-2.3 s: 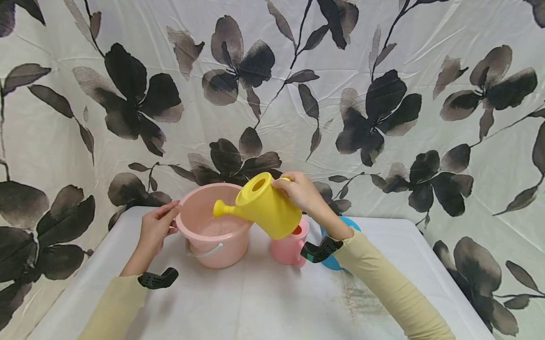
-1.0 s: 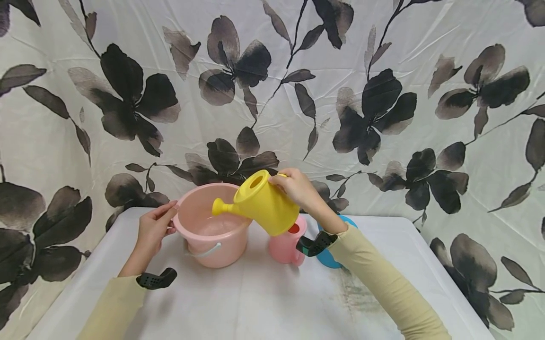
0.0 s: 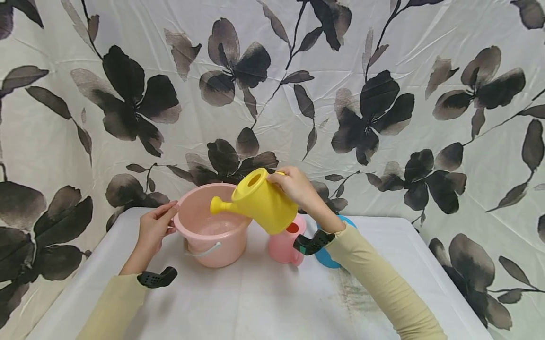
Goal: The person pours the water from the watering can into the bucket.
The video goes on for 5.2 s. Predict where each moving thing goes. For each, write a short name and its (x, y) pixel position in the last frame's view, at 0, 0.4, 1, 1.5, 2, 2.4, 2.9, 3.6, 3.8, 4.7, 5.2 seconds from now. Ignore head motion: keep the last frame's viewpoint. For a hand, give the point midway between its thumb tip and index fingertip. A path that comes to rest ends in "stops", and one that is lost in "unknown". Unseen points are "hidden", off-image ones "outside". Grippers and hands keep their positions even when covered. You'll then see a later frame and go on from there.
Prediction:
right hand: (268, 181) (266, 181) (263, 180) (261, 181) (261, 182) (260, 184) (260, 183) (256, 185) stops

